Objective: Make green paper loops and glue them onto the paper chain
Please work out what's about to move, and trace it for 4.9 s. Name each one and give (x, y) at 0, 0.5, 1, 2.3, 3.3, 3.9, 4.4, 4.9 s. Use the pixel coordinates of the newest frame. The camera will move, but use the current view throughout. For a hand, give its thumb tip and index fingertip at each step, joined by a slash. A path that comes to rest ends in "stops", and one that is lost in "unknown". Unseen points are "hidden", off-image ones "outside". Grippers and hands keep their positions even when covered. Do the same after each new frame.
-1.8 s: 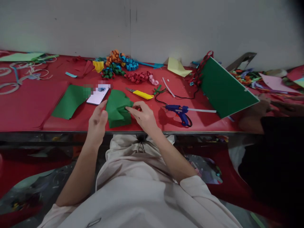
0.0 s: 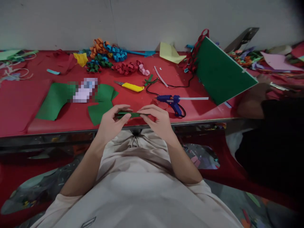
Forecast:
small green paper piece: (131, 115) (132, 112) (133, 121) (133, 122) (131, 119) (133, 113) (133, 112) (132, 116)
right hand: (142, 116)/(137, 113) (142, 110)/(143, 113) (147, 117)/(136, 115) (136, 112)/(136, 114) (141, 110)/(139, 111) (142, 108)/(140, 109) (137, 114)/(138, 104) (135, 117)/(135, 111)

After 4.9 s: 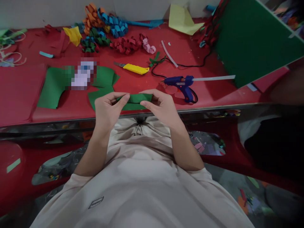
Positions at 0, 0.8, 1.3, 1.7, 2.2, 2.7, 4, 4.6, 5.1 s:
small green paper piece: (135, 101) (136, 108) (133, 108) (134, 103) (134, 98) (135, 98) (137, 101) (135, 103) (136, 103)
left hand: (129, 94)/(127, 95) (132, 97)/(130, 98) (124, 95)/(128, 95) (134, 111)/(121, 87) (132, 100)/(127, 93) (132, 98)/(130, 98) (133, 103)/(131, 100) (130, 95)/(130, 97) (130, 95)/(130, 98)
right hand: (139, 103)/(139, 96) (141, 101)/(142, 103) (144, 98)/(143, 100) (146, 95)/(145, 97) (141, 103)/(142, 91) (141, 100)/(143, 91) (143, 107)/(141, 93) (140, 98)/(140, 98) (141, 97)/(139, 100)

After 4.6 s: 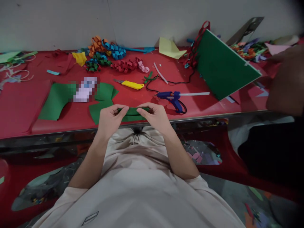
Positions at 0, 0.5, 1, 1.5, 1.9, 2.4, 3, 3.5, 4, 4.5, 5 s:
left hand: (128, 107)/(128, 109) (128, 108)/(128, 110) (130, 112)/(128, 106) (131, 113)/(128, 110) (133, 116)/(133, 116) (125, 112)/(129, 113) (127, 116)/(126, 113) (126, 116)/(128, 114) (127, 114)/(128, 112) (129, 115)/(129, 113) (131, 115)/(131, 116)
right hand: (136, 110)/(137, 110) (138, 109)/(136, 112) (139, 110)/(136, 108) (134, 114)/(133, 110) (135, 115)/(136, 117) (135, 118)/(133, 114) (136, 115)/(131, 113) (139, 115)/(134, 113) (136, 115)/(133, 112) (135, 116)/(133, 112) (133, 116)/(132, 115)

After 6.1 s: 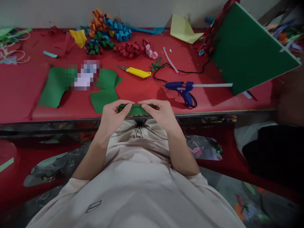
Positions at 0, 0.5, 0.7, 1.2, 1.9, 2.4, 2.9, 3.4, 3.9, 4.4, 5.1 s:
left hand: (132, 104)/(133, 103) (134, 104)/(133, 105) (134, 105)/(135, 107) (137, 117)/(135, 107) (134, 109)/(132, 100) (135, 106)/(132, 99) (137, 105)/(134, 102) (137, 106)/(134, 104) (133, 100)/(133, 102) (134, 104)/(137, 103) (137, 106)/(136, 109)
right hand: (142, 106)/(138, 103) (139, 106)/(137, 104) (138, 106)/(137, 108) (144, 103)/(141, 104) (141, 109)/(138, 100) (142, 108)/(139, 101) (141, 106)/(140, 102) (141, 107)/(138, 102) (141, 107)/(138, 101) (145, 107)/(139, 103) (141, 108)/(138, 111)

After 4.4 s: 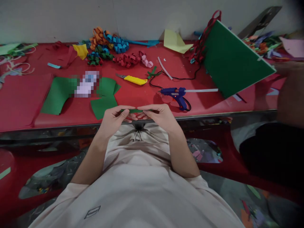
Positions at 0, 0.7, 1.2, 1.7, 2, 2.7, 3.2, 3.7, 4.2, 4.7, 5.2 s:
left hand: (132, 109)/(135, 108) (135, 111)/(134, 113) (129, 110)/(132, 110) (130, 109)/(131, 108) (131, 109)/(130, 109) (130, 111)/(131, 111) (134, 113)/(133, 113) (129, 109)/(130, 107) (132, 120)/(134, 109) (135, 118)/(136, 107) (131, 120)/(135, 111)
right hand: (142, 111)/(137, 108) (138, 113)/(136, 116) (140, 112)/(135, 113) (140, 111)/(138, 110) (139, 110)/(138, 110) (138, 114)/(133, 110) (137, 112)/(136, 113) (145, 101)/(140, 101) (141, 113)/(135, 107) (145, 110)/(143, 102) (145, 111)/(142, 103)

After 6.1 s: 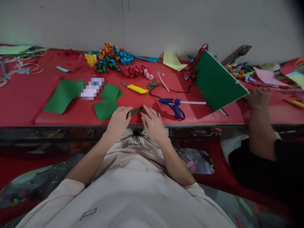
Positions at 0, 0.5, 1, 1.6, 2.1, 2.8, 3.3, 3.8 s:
blue hot glue gun: (172, 104) (172, 104) (172, 104) (172, 104) (163, 110) (149, 113) (157, 107) (160, 106)
right hand: (143, 118)/(139, 113) (144, 117)/(140, 111) (143, 116)/(140, 110) (177, 116)/(181, 112) (159, 116)/(160, 117) (150, 118)/(150, 117) (156, 113)/(156, 114) (159, 110)/(160, 112)

